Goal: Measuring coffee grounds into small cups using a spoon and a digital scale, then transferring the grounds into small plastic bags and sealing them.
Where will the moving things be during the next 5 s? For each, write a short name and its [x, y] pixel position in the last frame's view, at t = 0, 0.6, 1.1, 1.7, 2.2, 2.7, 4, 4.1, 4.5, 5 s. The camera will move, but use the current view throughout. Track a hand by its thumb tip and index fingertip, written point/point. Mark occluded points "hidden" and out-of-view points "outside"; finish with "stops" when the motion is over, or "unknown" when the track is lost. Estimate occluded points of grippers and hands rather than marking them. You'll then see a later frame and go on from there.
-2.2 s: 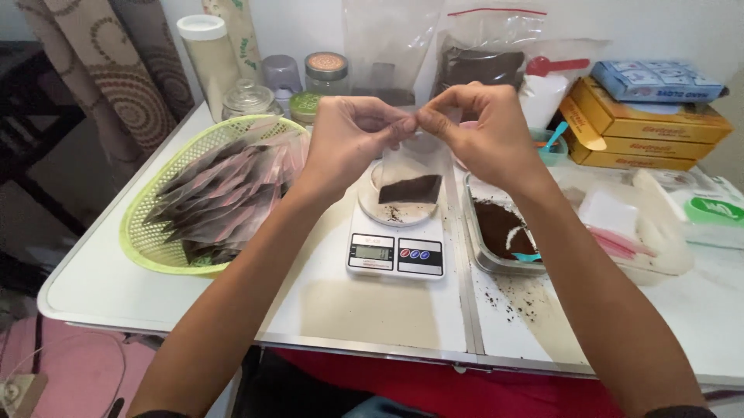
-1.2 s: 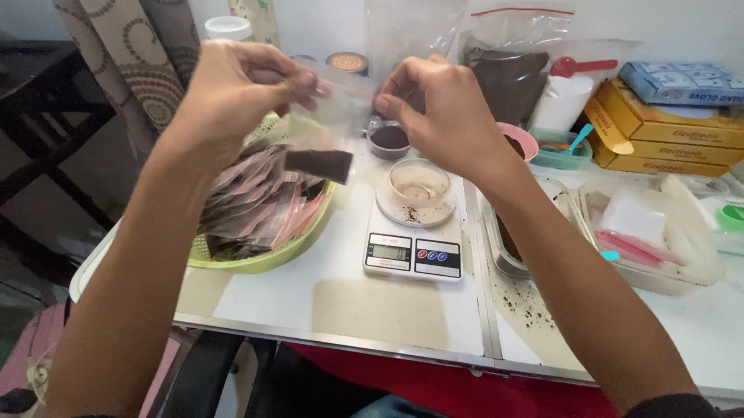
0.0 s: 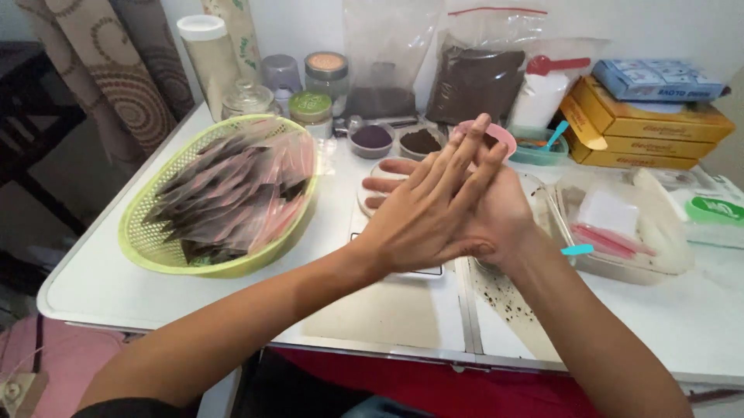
turquoise plastic spoon: [573, 251] [573, 251] [573, 251] [573, 251] [565, 258] [518, 225] [549, 248] stops
left hand: [499, 246]/[498, 149] [463, 268]/[443, 255] [435, 201]/[429, 192] [391, 126]/[394, 130] [383, 144]/[396, 137] [363, 148]/[389, 151] [358, 147]/[391, 160] [360, 147]/[391, 160] [363, 145]/[394, 159] [366, 145]/[398, 160]
right hand: [468, 129]/[400, 161] [445, 316]/[451, 301] unknown

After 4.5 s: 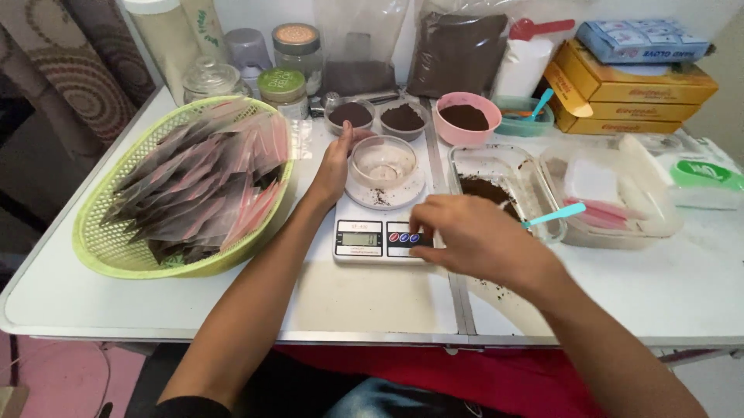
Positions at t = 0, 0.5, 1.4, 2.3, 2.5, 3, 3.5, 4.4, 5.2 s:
turquoise plastic spoon: [549, 217] [549, 217] [549, 217] [527, 219] [513, 199] [507, 176] [522, 184] [514, 152] [519, 140]
right hand: [420, 249]/[419, 228] [358, 289]/[369, 235] [333, 288]/[340, 238] [539, 206]/[560, 212] [512, 185]/[525, 197] [515, 167]/[513, 177] [524, 171]/[528, 185] [539, 132]/[538, 143] [528, 128]/[528, 133]

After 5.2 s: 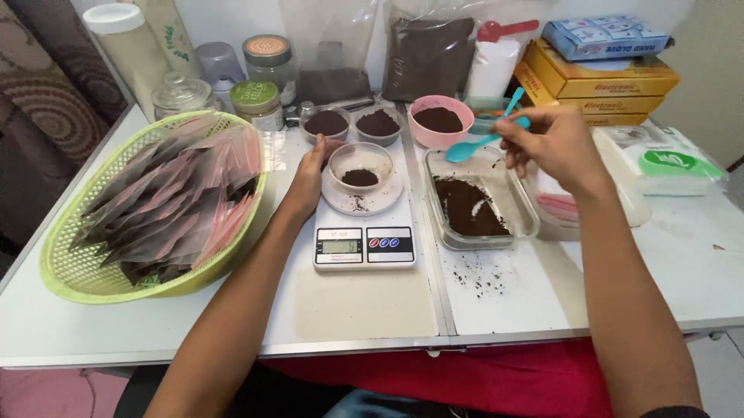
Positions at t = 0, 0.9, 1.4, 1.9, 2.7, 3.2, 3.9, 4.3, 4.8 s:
turquoise plastic spoon: [485, 142] [477, 200] [492, 178] [491, 155] [489, 153] [403, 145] [483, 163] [488, 205] [502, 165]
right hand: [495, 129]/[495, 133] [473, 185]/[486, 202] [492, 154]/[501, 174] [515, 122]/[507, 138] [511, 123]/[500, 137] [420, 136]/[413, 139] [492, 158]/[488, 160] [486, 198]/[485, 204] [512, 149]/[512, 161]

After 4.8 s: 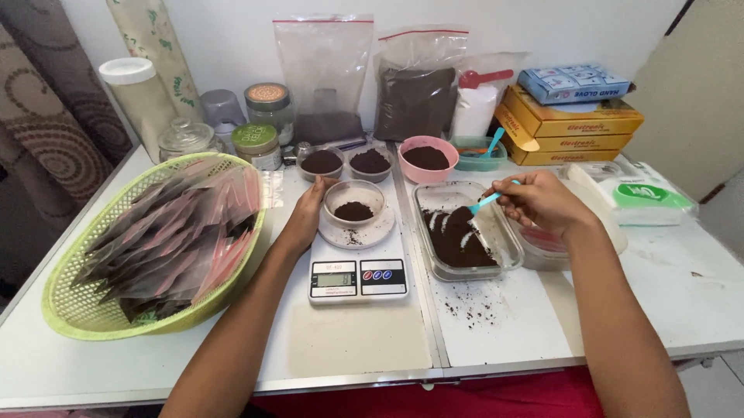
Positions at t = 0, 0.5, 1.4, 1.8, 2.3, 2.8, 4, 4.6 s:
turquoise plastic spoon: [485, 201] [484, 196] [390, 194] [386, 200] [384, 201] [384, 199] [462, 228] [478, 213]
right hand: [494, 187]/[495, 197] [500, 178]/[503, 187] [410, 178]/[405, 184] [402, 185]/[394, 192] [402, 187]/[392, 193] [396, 187]/[388, 191] [467, 222]/[464, 224] [475, 199]/[484, 217]

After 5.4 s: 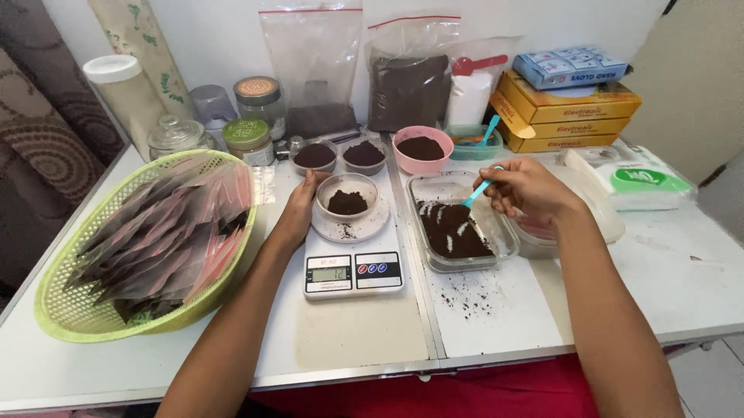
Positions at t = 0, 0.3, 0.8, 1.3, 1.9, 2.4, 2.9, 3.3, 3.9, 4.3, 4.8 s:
turquoise plastic spoon: [477, 193] [477, 188] [457, 176] [369, 182] [472, 178] [472, 188] [468, 205] [463, 222] [480, 218] [495, 235] [491, 238]
left hand: [307, 167]/[337, 176] [306, 168]/[336, 175] [307, 168]/[336, 176] [308, 167]/[337, 176] [307, 168]/[336, 175] [307, 167]/[337, 175] [303, 165]/[336, 173] [300, 163]/[332, 171] [300, 166]/[329, 175] [302, 162]/[329, 168] [309, 161]/[329, 158]
right hand: [479, 172]/[484, 185] [481, 168]/[485, 181] [471, 151]/[469, 163] [374, 182]/[368, 183] [479, 165]/[478, 173] [476, 176]/[476, 188] [467, 189]/[475, 206] [455, 206]/[463, 222] [475, 200]/[479, 215] [492, 220]/[505, 234] [547, 187]/[558, 204]

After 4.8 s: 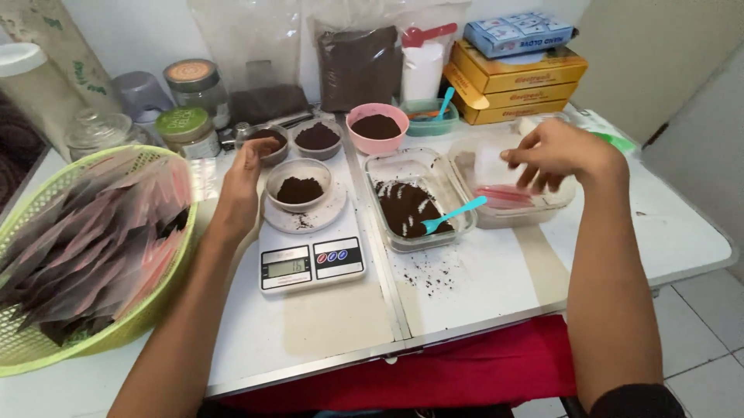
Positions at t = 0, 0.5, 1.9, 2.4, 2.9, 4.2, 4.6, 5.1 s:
coffee-stained clear plastic bag: hidden hidden hidden hidden hidden [524, 169] [525, 167] [519, 149]
left hand: [250, 148]/[277, 144] [258, 150]/[276, 128] [249, 147]/[275, 137] stops
right hand: [502, 158]/[514, 174] [505, 174]/[497, 171] [487, 169]/[505, 167] [511, 171]/[513, 173] [515, 176]/[505, 172] [510, 172]/[511, 156] [504, 164]/[519, 152] [520, 136]/[526, 120]

